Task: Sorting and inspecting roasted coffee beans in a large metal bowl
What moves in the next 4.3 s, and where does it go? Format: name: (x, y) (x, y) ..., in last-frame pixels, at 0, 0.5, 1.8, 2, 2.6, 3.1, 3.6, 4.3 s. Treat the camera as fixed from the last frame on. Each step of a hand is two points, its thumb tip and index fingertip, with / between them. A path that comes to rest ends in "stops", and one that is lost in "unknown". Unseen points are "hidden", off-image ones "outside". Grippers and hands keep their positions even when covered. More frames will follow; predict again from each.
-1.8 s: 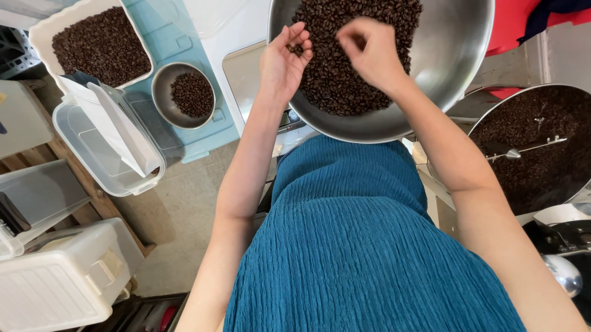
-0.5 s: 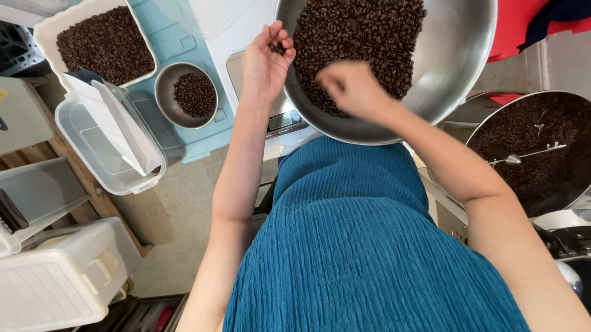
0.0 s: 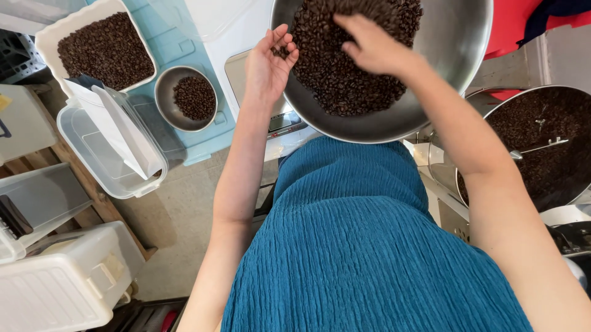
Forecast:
pile of roasted coffee beans: (353, 53) (358, 53) (347, 61) (347, 61) (353, 58) (351, 56) (361, 44) (361, 44)
right hand: (345, 48)/(335, 19) (345, 48)/(352, 38) (347, 43)/(348, 32) (343, 46)/(341, 32) (365, 113)/(355, 99) (392, 59)/(384, 53) (367, 32)/(361, 23) (370, 28)/(354, 25)

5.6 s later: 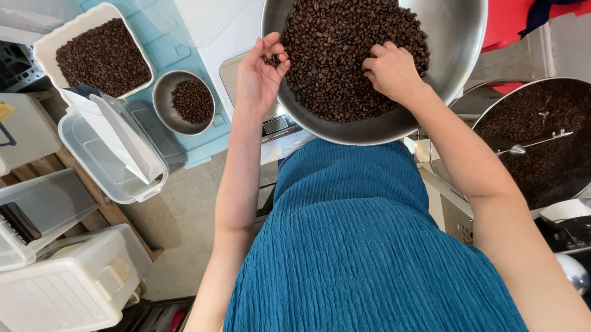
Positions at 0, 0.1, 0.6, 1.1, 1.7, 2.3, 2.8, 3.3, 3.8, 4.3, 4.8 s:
small handful of coffee beans: (272, 61) (272, 61) (319, 85) (313, 84) (315, 81) (314, 82) (253, 92) (182, 110) hidden hidden hidden
pile of roasted coffee beans: (351, 57) (351, 57) (351, 57) (351, 57) (351, 57) (351, 57) (351, 57) (351, 57) (351, 57) (353, 36) (352, 50)
left hand: (261, 41)/(277, 36) (262, 41)/(278, 36) (311, 69)/(327, 66) (309, 68)/(323, 67) (310, 66)/(325, 63) (309, 65)/(325, 62) (239, 83)/(245, 75) (168, 106)/(169, 101) (219, 49)/(212, 31) (359, 14)/(331, 26) outside
right hand: (366, 73)/(367, 69) (363, 70)/(364, 66) (335, 71)/(328, 70) (343, 16)/(345, 6) (347, 12)/(349, 13) (353, 29)/(354, 30) (262, 96)/(254, 89) (266, 110)/(250, 117) (399, 46)/(413, 29) (359, 17)/(356, 32) (434, 7)/(421, 4)

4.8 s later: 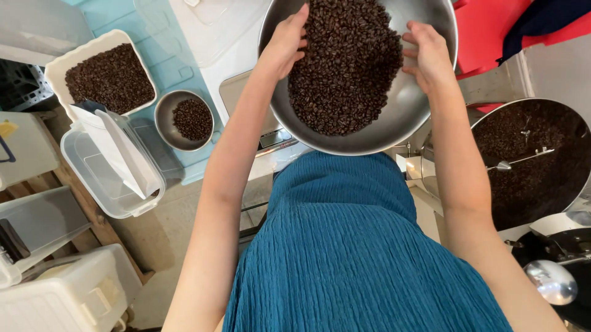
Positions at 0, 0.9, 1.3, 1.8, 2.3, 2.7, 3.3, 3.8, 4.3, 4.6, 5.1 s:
pile of roasted coffee beans: (344, 65) (354, 73) stops
left hand: (306, 9)/(305, 14) (369, 158)/(392, 147) (365, 232)/(387, 234) (353, 274)/(371, 288) (348, 273)/(371, 284) (354, 277)/(381, 287) (362, 297)/(380, 294) (364, 314)/(379, 325) (362, 309)/(378, 311) (370, 293)/(381, 292) (375, 275)/(375, 275)
right hand: (415, 25)/(404, 24) (416, 139)/(415, 132) (392, 257)/(394, 252) (359, 303)/(362, 299) (365, 296)/(369, 292) (365, 298)/(368, 293) (377, 319)/(380, 315) outside/(376, 330) (373, 324)/(377, 321) (373, 306)/(376, 301) (383, 291)/(386, 286)

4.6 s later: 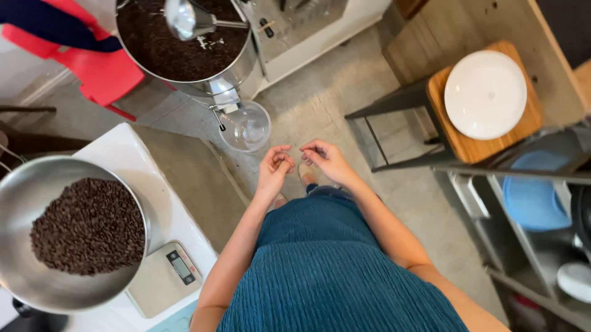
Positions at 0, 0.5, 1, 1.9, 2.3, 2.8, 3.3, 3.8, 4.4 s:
left hand: (292, 160)/(289, 147) (268, 162)/(271, 159) (264, 157)/(267, 155) (275, 153)/(278, 154) (270, 160)/(272, 159) (231, 166)/(230, 161) (113, 254)/(113, 246) (96, 266)/(107, 270) (42, 268)/(64, 250)
right hand: (306, 152)/(301, 149) (280, 151)/(275, 149) (281, 147)/(275, 146) (294, 146)/(288, 146) (292, 147)/(287, 147) (254, 161)/(250, 163) (167, 214)/(145, 215) (122, 241)/(126, 230) (45, 233)/(67, 231)

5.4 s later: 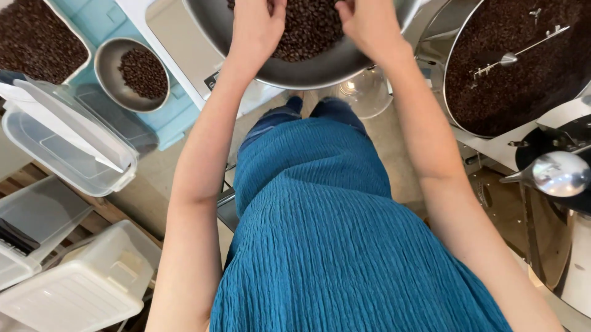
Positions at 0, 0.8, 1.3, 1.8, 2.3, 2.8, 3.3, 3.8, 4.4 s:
pile of roasted coffee beans: (305, 18) (303, 8) (303, 8) outside outside outside outside outside outside
left hand: (283, 2)/(279, 9) (299, 85)/(306, 77) (288, 52)/(287, 43) outside outside outside outside outside outside
right hand: (337, 12)/(346, 20) (353, 93)/(345, 83) (321, 93)/(324, 79) outside outside outside outside outside outside

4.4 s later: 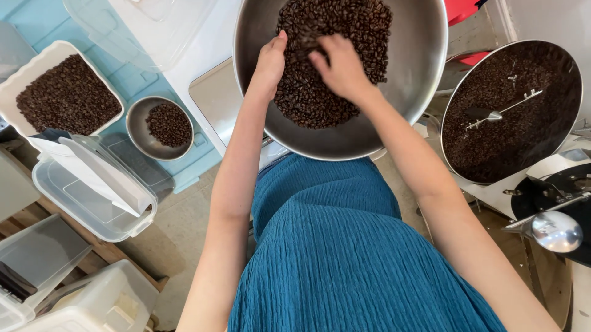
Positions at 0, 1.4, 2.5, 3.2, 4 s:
pile of roasted coffee beans: (329, 57) (331, 68) stops
left hand: (283, 31)/(285, 36) (281, 38)/(281, 31) (289, 57)/(279, 59) (289, 20)/(287, 15) (287, 24)/(291, 22)
right hand: (313, 55)/(317, 38) (323, 42)/(328, 38) (367, 70)/(373, 62) (394, 25)/(387, 25) (379, 33)/(380, 20)

